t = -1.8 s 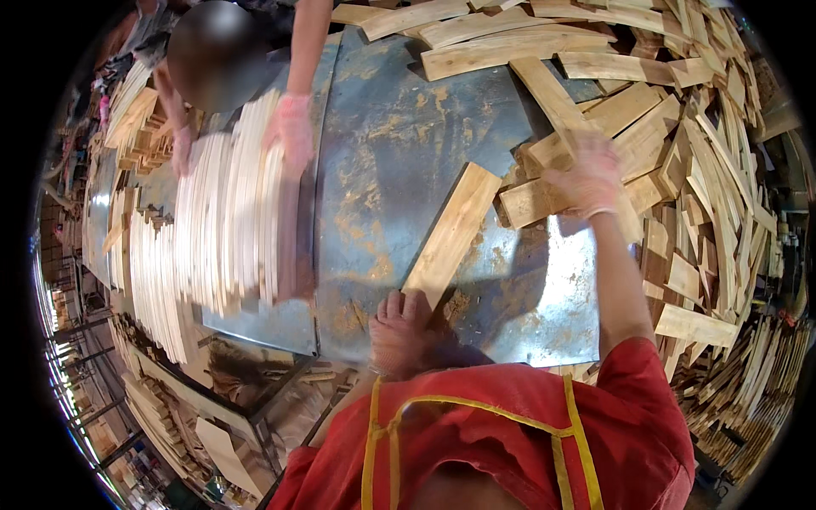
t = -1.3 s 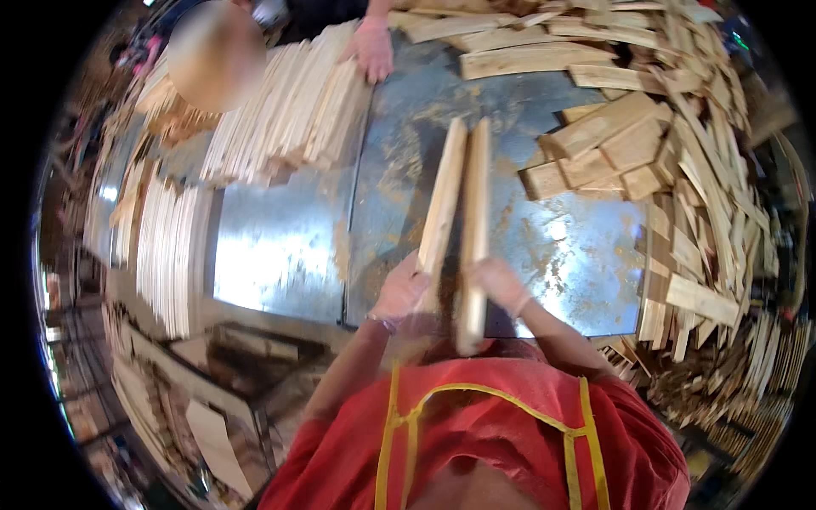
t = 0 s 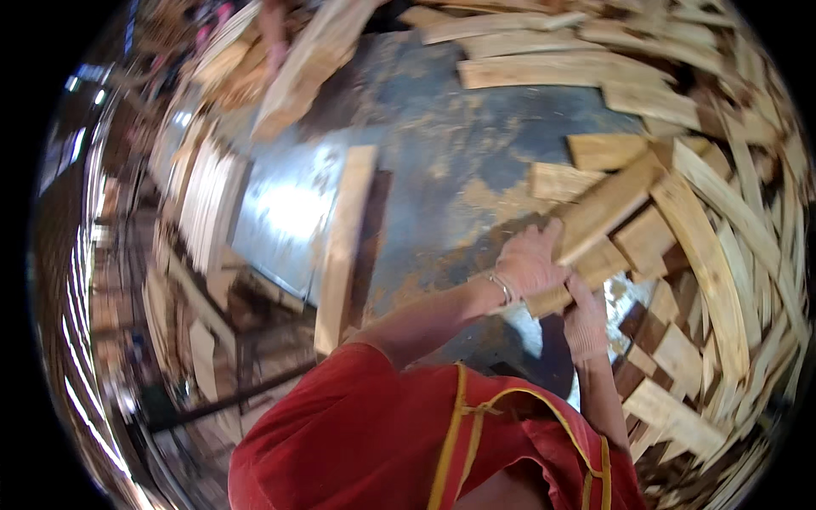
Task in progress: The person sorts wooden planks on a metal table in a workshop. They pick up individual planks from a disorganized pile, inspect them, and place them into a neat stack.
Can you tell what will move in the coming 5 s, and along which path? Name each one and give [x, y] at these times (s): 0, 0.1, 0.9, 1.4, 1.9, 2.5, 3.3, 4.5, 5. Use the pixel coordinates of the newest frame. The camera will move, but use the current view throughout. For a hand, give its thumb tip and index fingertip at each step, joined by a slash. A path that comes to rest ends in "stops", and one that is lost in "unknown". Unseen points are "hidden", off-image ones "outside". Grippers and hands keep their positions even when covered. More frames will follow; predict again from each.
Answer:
light wooden plank: [344, 245] [344, 245] [344, 245] [344, 245] [344, 245] [344, 245] [344, 245] [344, 245] [351, 228]
light wooden plank: [606, 210] [574, 218] [285, 241] [276, 240] [276, 240] [276, 240] [276, 240] hidden hidden
knotted tan plank: hidden hidden [450, 234] [526, 205] [491, 235] [356, 204] [446, 186] [278, 240] [274, 239]
pale wooden plank: hidden hidden hidden [640, 153] [622, 178] [474, 195] hidden hidden hidden
left hand: [566, 270]/[549, 223] [539, 269]/[525, 230] [276, 253]/[279, 246] [381, 274]/[371, 233] [439, 281]/[424, 251] [352, 274]/[357, 266] [422, 273]/[403, 238] [272, 287]/[264, 272] [361, 296]/[343, 259]
right hand: [573, 274]/[573, 259] [559, 279]/[561, 260] [407, 263]/[403, 235] [514, 225]/[495, 201] [649, 199]/[640, 152] [484, 193]/[511, 157] [708, 76]/[710, 69] [382, 279]/[404, 251] [492, 192]/[514, 155]

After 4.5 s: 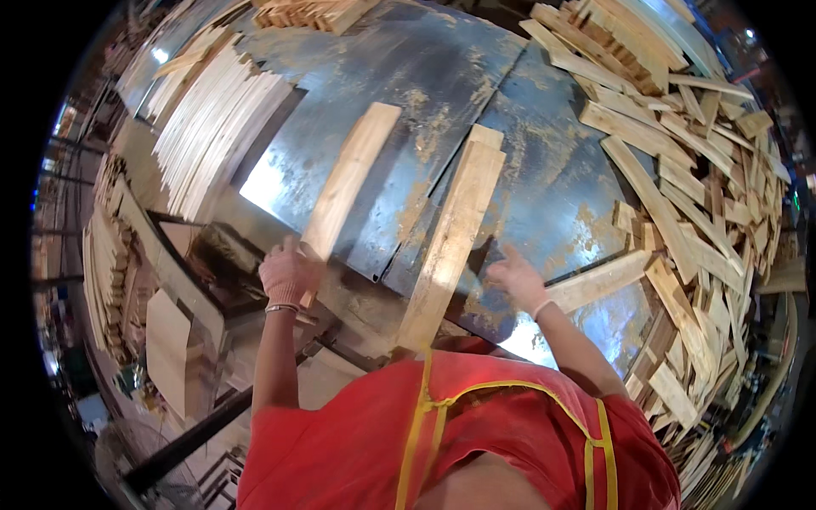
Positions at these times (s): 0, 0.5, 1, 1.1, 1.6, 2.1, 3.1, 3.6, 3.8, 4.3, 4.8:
light wooden plank: hidden hidden [487, 186] [495, 192] [432, 236] [421, 233] [247, 146] hidden hidden hidden hidden
light wooden plank: [451, 242] [460, 205] [499, 191] [507, 190] [457, 228] [431, 233] [254, 149] hidden hidden hidden hidden
light wooden plank: hidden [601, 204] [502, 207] [506, 204] [466, 229] [439, 236] [261, 152] hidden hidden hidden hidden
light wooden plank: hidden [645, 228] [645, 228] [645, 228] [544, 254] [447, 244] [262, 152] hidden hidden hidden hidden
light wooden plank: hidden hidden hidden hidden hidden hidden hidden hidden hidden [654, 251] [601, 278]
left hand: [316, 253]/[303, 230] [445, 281]/[442, 238] [489, 254]/[454, 205] [492, 251]/[462, 204] [428, 212]/[440, 220] [425, 218]/[420, 212] [237, 183]/[231, 170] [305, 142]/[293, 106] [485, 171]/[493, 146] [673, 245]/[675, 218] [602, 306]/[608, 271]
right hand: [490, 268]/[503, 243] [588, 213]/[609, 191] [554, 221]/[559, 206] [599, 209]/[628, 192] [539, 258]/[560, 234] [453, 231]/[446, 212] [465, 225]/[489, 201] unknown

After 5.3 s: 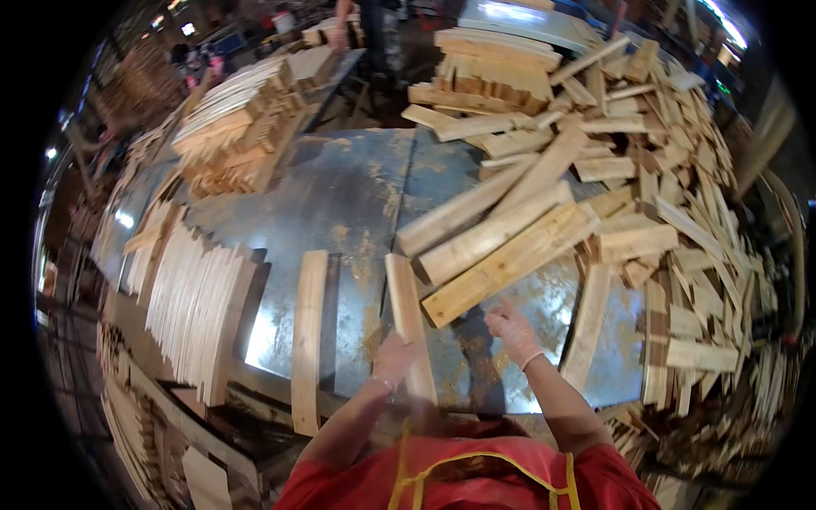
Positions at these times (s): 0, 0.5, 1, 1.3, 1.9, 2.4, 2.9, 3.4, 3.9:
light wooden plank: [411, 331] [443, 252] [473, 272] [419, 290] [400, 297] [389, 317] [392, 282] [254, 307] hidden
yellowish knotted plank: [510, 264] [519, 267] [503, 265] [447, 292] [412, 302] [401, 318] [398, 283] [255, 308] hidden
pale wooden plank: [493, 233] [493, 233] [505, 277] [464, 300] [435, 309] [422, 314] [418, 283] [268, 311] hidden
pale knotted plank: hidden hidden hidden hidden hidden [575, 288] [575, 288] [575, 288] [507, 331]
left hand: [421, 344]/[415, 342] [433, 273]/[430, 266] [470, 310]/[463, 300] [410, 339]/[392, 319] [385, 352]/[367, 314] [371, 368]/[381, 349] [416, 328]/[382, 292] [258, 342]/[239, 318] [363, 338]/[348, 299]
right hand: [490, 317]/[496, 300] [519, 289]/[520, 283] [504, 286]/[513, 276] [455, 329]/[466, 322] [415, 333]/[432, 317] [409, 341]/[408, 326] [407, 350]/[400, 332] [398, 358]/[404, 338] [518, 336]/[525, 327]

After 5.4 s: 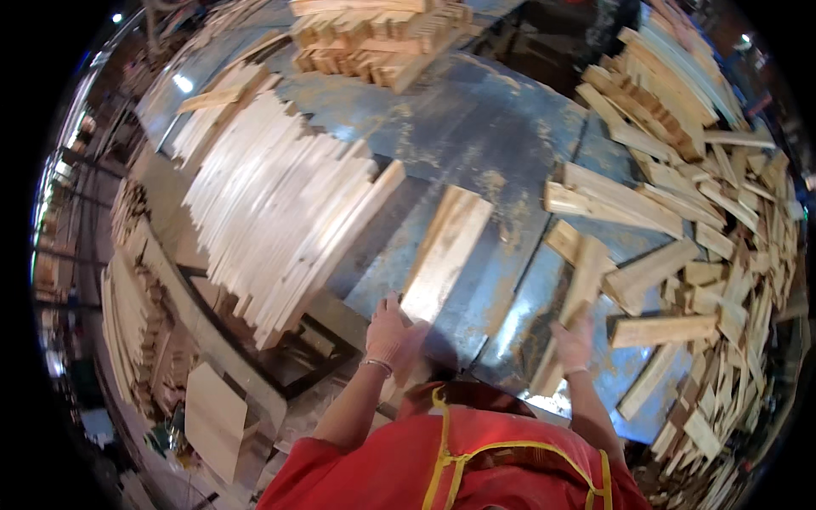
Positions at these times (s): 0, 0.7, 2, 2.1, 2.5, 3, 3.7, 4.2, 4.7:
knotted tan plank: [427, 268] [300, 208] hidden hidden hidden hidden hidden hidden hidden
pale knotted plank: [445, 270] [320, 213] hidden hidden hidden hidden hidden hidden hidden
light wooden plank: [573, 312] [519, 287] [512, 263] [486, 271] [452, 292] [428, 233] hidden hidden hidden
tan wooden plank: [663, 331] [663, 331] [557, 279] [522, 281] [468, 298] [438, 234] hidden hidden hidden
light wooden plank: [650, 270] [650, 270] [650, 270] [650, 270] [650, 270] [650, 270] [633, 259] [570, 258] [455, 239]
yellowish wooden plank: [580, 252] [580, 252] [580, 252] [580, 252] [580, 252] [580, 252] [580, 252] [591, 271] [514, 282]
left hand: [421, 322]/[392, 294] [286, 254]/[276, 220] [505, 325]/[493, 290] [501, 322]/[492, 296] [437, 293]/[454, 295] [438, 275]/[407, 236] [472, 285]/[453, 238] [535, 296]/[527, 271] [437, 311]/[448, 296]
right hand: [553, 327]/[587, 305] [515, 293]/[525, 274] [524, 274]/[531, 260] [497, 295]/[512, 275] [474, 285]/[464, 279] [414, 312]/[417, 291] [623, 264]/[631, 262] [602, 315]/[621, 279] [491, 333]/[490, 311]

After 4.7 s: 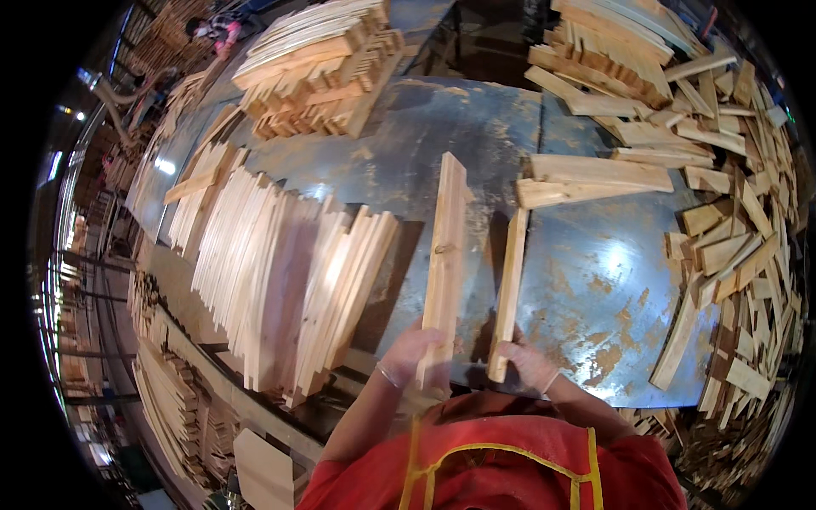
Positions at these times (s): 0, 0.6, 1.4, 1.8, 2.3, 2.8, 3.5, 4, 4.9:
light wooden plank: [442, 265] [389, 260] hidden hidden hidden hidden hidden hidden hidden
yellowish wooden plank: [510, 291] [368, 295] hidden hidden hidden hidden hidden hidden hidden
golden brown plank: hidden hidden [729, 296] [724, 281] [729, 273] [735, 262] [708, 257] [508, 254] [285, 271]
pale wooden plank: hidden hidden [768, 278] [768, 278] [768, 278] [768, 278] [707, 244] [526, 246] [523, 264]
pale wooden plank: hidden hidden hidden hidden hidden hidden [674, 247] [573, 241] [572, 229]
left hand: [439, 337]/[451, 319] [385, 372]/[372, 332] [408, 329]/[399, 296] [489, 358]/[491, 323] [466, 353]/[458, 327] [426, 343]/[419, 309] [516, 359]/[514, 327] [447, 374]/[438, 335] [275, 328]/[259, 319]
right hand: [499, 345]/[497, 322] [382, 326]/[380, 315] [720, 314]/[714, 323] [708, 290]/[706, 289] [603, 303]/[598, 292] [684, 302]/[682, 308] [674, 275]/[662, 267] [567, 327]/[573, 309] [549, 295]/[568, 249]

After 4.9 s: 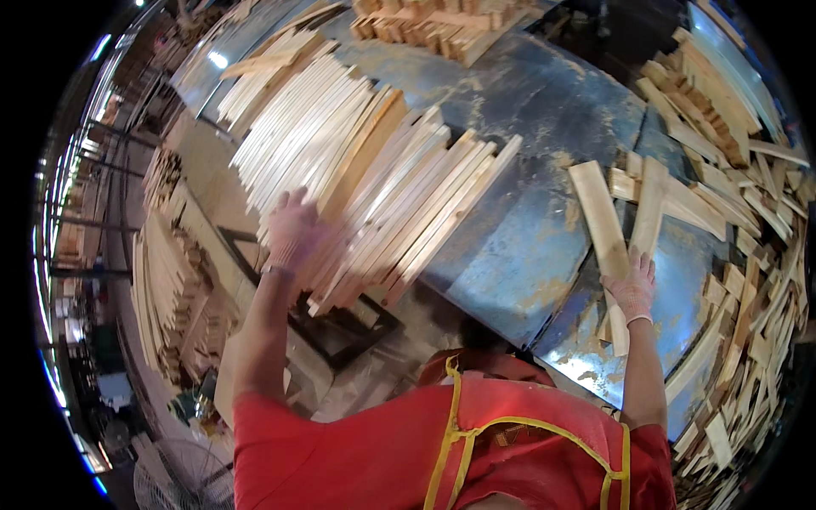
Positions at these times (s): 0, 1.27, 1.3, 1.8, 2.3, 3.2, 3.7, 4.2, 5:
pale wooden plank: [603, 242] [630, 246] [635, 244] [601, 239] [482, 233] [470, 194] [470, 199] [470, 199] hidden
light wooden plank: hidden [687, 345] [683, 344] [704, 350] [526, 254] [483, 206] [482, 218] [482, 218] hidden
long pale plank: [678, 195] [678, 195] [678, 195] [678, 195] [678, 195] [583, 154] [603, 226] hidden hidden
long yellowish plank: [669, 208] [669, 208] [669, 208] [669, 208] [669, 208] [669, 208] [669, 208] [616, 234] hidden
left hand: [328, 224]/[312, 210] [594, 313]/[600, 278] [607, 315]/[613, 280] [591, 285]/[592, 270] [448, 306]/[442, 290] [429, 274]/[420, 244] [434, 268]/[429, 237] [450, 268]/[449, 242] [572, 330]/[587, 304]
right hand: [606, 281]/[636, 246] [676, 355]/[693, 352] [667, 353]/[684, 345] [688, 364]/[700, 358] [500, 304]/[507, 296] [582, 174]/[579, 137] [614, 215]/[612, 216] [606, 233]/[617, 205] [806, 284]/[806, 294]

